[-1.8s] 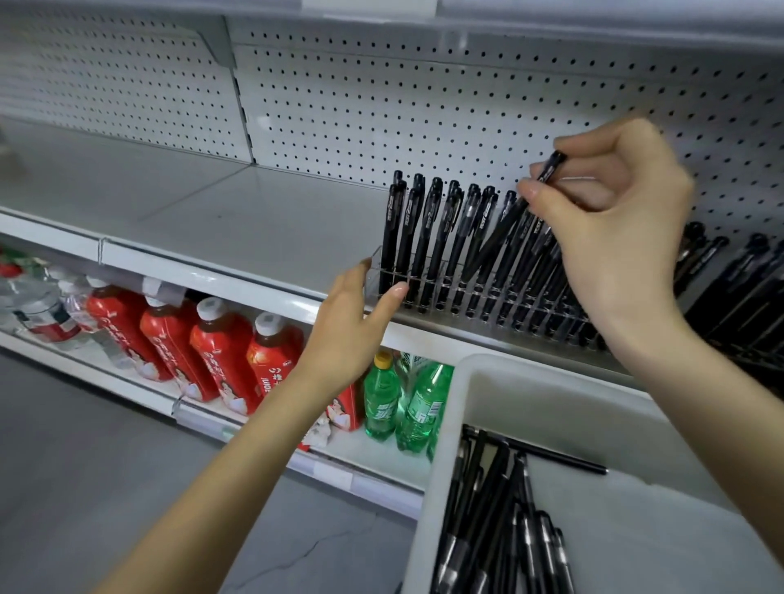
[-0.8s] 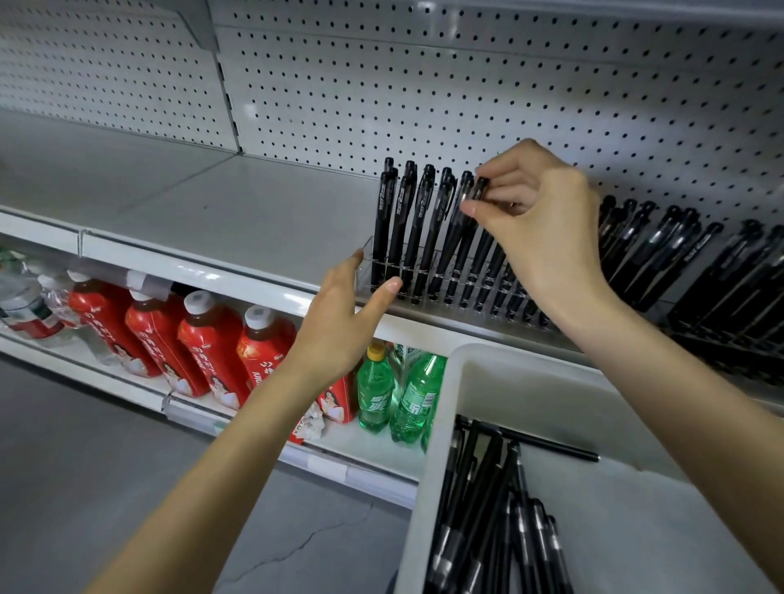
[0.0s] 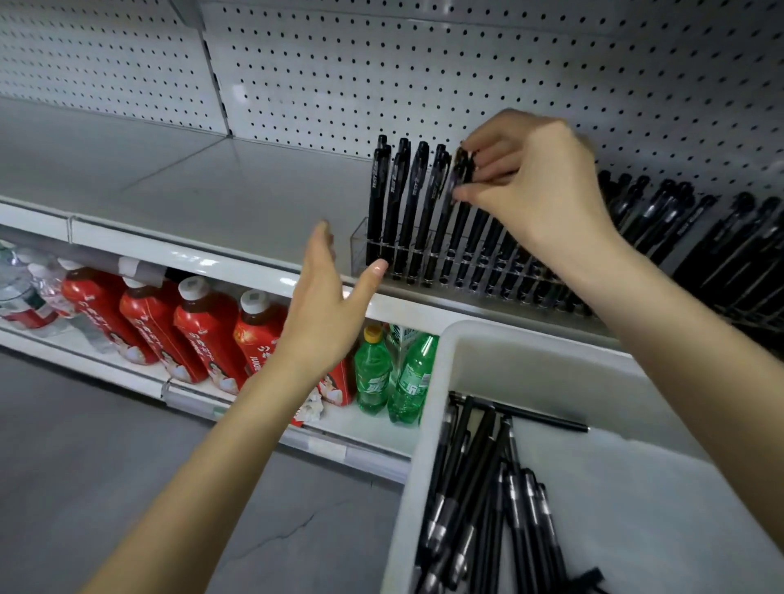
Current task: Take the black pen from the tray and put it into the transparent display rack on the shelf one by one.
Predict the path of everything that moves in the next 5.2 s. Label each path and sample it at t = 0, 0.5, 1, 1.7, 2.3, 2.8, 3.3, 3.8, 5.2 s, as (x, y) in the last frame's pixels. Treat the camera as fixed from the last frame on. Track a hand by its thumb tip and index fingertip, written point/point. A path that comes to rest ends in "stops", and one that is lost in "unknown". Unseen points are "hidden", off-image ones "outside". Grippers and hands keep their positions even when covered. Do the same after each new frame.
black pen: (538, 530) (538, 530) (560, 577) (600, 373) (555, 192) (485, 191) (464, 218) (466, 217) hidden
left hand: (381, 256)/(328, 213) (478, 421)/(471, 357) (479, 433)/(477, 376) (574, 379)/(616, 375) (383, 243)/(365, 224) (376, 245)/(359, 214) (373, 255)/(358, 224) (375, 258)/(361, 225) (482, 371)/(494, 361)
right hand: (451, 188)/(462, 145) (536, 471)/(539, 450) (530, 526)/(553, 503) (607, 276)/(604, 235) (558, 145)/(611, 107) (490, 150)/(523, 124) (465, 173)/(475, 159) (476, 177)/(484, 152) (546, 477)/(547, 461)

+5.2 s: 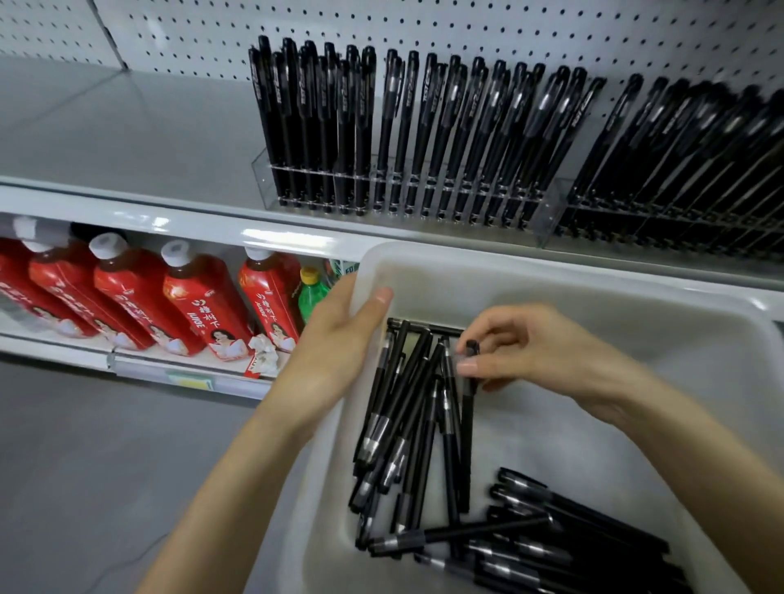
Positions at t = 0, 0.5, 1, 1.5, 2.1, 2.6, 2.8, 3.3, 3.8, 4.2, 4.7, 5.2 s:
black pen: (467, 423) (430, 238) (406, 72) (386, 75) (371, 115) (368, 130) (366, 120) hidden hidden hidden hidden hidden
black pen: (451, 465) (451, 465) (451, 465) (451, 465) (451, 465) (451, 465) (451, 465) (451, 465) (451, 462) (451, 345) (439, 59) (395, 68)
left hand: (387, 281)/(401, 270) (437, 269)/(452, 247) (289, 160)/(264, 125) (282, 178)/(249, 138) (283, 186)/(253, 137) (281, 181)/(231, 127) (264, 169)/(226, 129) (387, 298)/(385, 253) (390, 296)/(398, 259) (362, 270)/(354, 234) (293, 183)/(242, 137) (306, 200)/(250, 135)
right hand: (454, 373)/(458, 359) (427, 134)/(441, 102) (417, 0)/outside (390, 23)/outside (370, 56)/(384, 41) (364, 79)/(374, 50) (388, 54)/(398, 18) (434, 372)/(443, 356) (424, 422)/(449, 384) (457, 311)/(468, 272) (457, 31)/outside (422, 50)/(445, 0)

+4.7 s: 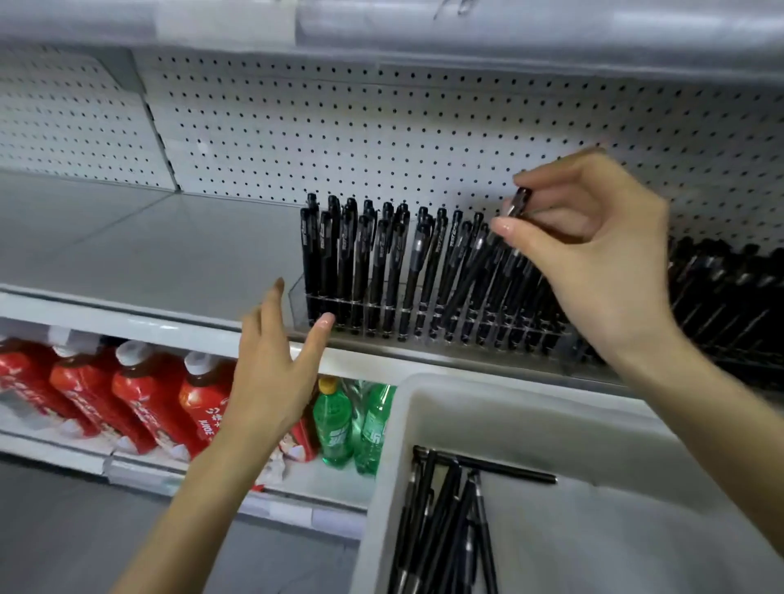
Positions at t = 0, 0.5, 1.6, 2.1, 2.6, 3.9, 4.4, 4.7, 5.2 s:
black pen: (483, 260) (441, 253) hidden hidden hidden hidden hidden hidden hidden
black pen: hidden hidden hidden hidden (430, 580) (514, 421) (507, 438) (487, 427) (525, 256)
left hand: (328, 318)/(283, 274) (339, 334)/(291, 272) (335, 359)/(296, 295) (452, 464)/(418, 385) (442, 462)/(433, 402) (437, 445)/(443, 409) (429, 412)/(419, 396) (446, 395)/(433, 385) (427, 358)/(405, 321)
right hand: (489, 219)/(521, 185) (455, 222)/(476, 193) (454, 307)/(461, 279) (473, 522)/(480, 485) (456, 544)/(469, 512) (632, 430)/(619, 419) (521, 472)/(508, 435) (432, 446)/(433, 406) (513, 212)/(555, 163)

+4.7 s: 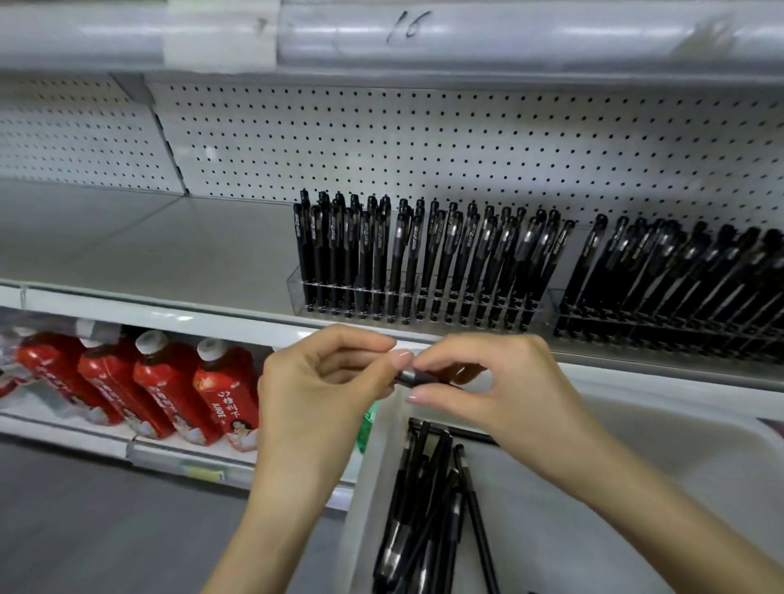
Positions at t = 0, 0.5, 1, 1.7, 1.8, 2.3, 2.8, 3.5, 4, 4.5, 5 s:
black pen: (447, 381) (474, 235) (428, 256) (420, 265) (420, 270) hidden hidden hidden hidden hidden hidden
black pen: (477, 521) (477, 521) (477, 521) (477, 521) (477, 521) (477, 521) (496, 539) (508, 327) (471, 238) (454, 245) (448, 265)
left hand: (411, 355)/(400, 347) (402, 329)/(388, 302) (405, 340)/(392, 299) (412, 339)/(403, 292) (414, 341)/(403, 296) (428, 408)/(399, 344) (429, 411)/(401, 346) (405, 352)/(381, 310) (346, 293)/(284, 259) (351, 304)/(290, 264) (345, 299)/(277, 260)
right hand: (401, 397)/(402, 365) (468, 199)/(499, 156) (432, 215)/(447, 205) (421, 223)/(429, 205) (436, 212)/(443, 193) (464, 505)/(464, 458) (468, 526)/(457, 454) (502, 304)/(510, 255) (476, 204)/(486, 177) (451, 209)/(448, 190) (450, 227)/(447, 198)

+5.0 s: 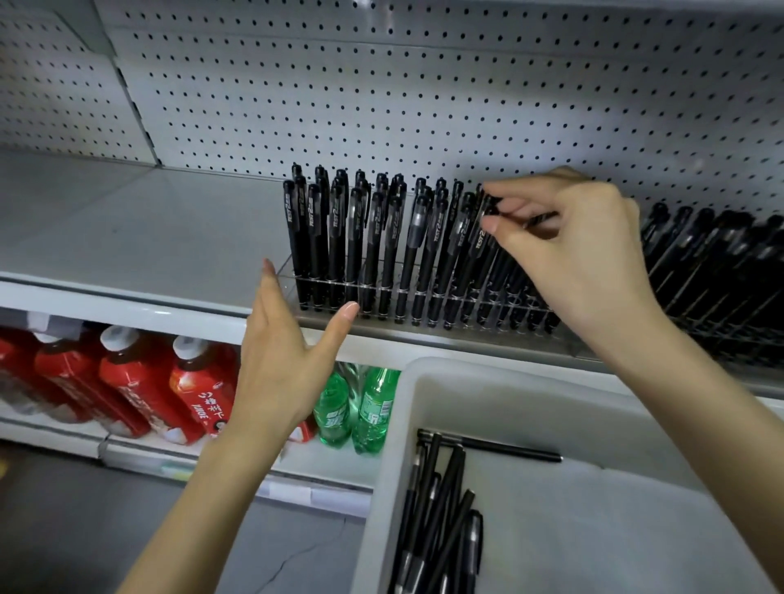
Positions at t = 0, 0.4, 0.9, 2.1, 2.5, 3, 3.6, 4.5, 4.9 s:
black pen: (472, 555) (472, 555) outside (567, 308) (554, 225) (498, 256) hidden hidden hidden
black pen: (450, 543) (450, 543) (450, 543) (450, 543) (450, 543) (450, 543) (450, 543) outside outside
left hand: (352, 301)/(267, 250) (461, 406)/(391, 334) (448, 433)/(438, 385) (504, 366)/(506, 356) (450, 337)/(421, 315) (453, 339)/(427, 301) (471, 364)/(446, 308) (449, 425)/(432, 371) (448, 420)/(430, 370)
right hand: (483, 216)/(480, 179) (483, 430)/(484, 422) (471, 577)/(482, 536) (590, 241)/(627, 205) (562, 179)/(599, 155) (498, 210)/(516, 190) (544, 208)/(552, 179) (454, 554)/(475, 536) (481, 526)/(498, 519)

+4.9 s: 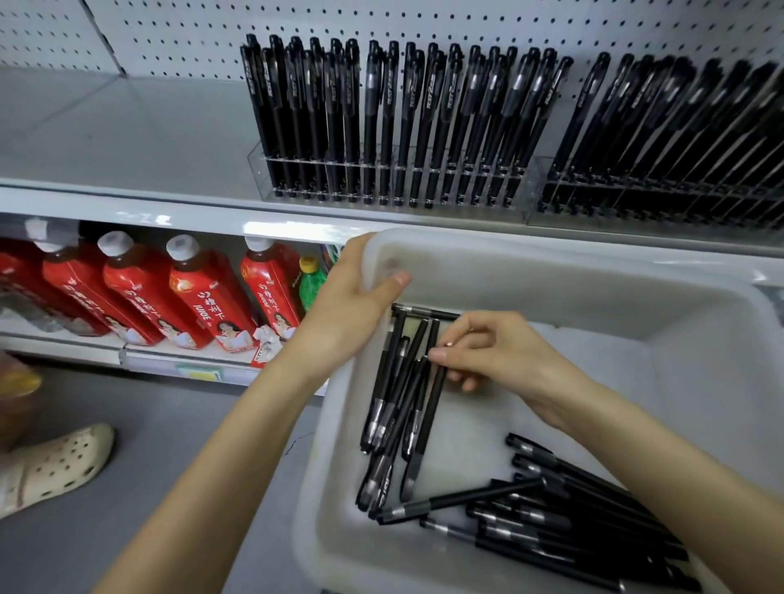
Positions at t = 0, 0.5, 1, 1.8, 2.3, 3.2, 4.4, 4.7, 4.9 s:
black pen: (396, 426) (459, 200) (441, 197) (517, 76) (473, 104) hidden hidden hidden hidden
black pen: hidden hidden hidden hidden hidden (395, 368) (430, 378) (476, 211) (486, 201)
left hand: (405, 263)/(391, 229) (374, 194)/(392, 203) (388, 174)/(390, 165) (428, 188)/(409, 178) (432, 197)/(410, 174) (425, 206)/(406, 166) (396, 239)/(391, 219) (392, 203)/(409, 209) (398, 202)/(409, 207)
right hand: (433, 346)/(448, 341) (563, 180)/(561, 175) (434, 210)/(430, 195) (511, 40)/outside (460, 83)/(500, 26) (495, 82)/(514, 62) (475, 333)/(485, 317) (567, 212)/(585, 200) (572, 200)/(589, 197)

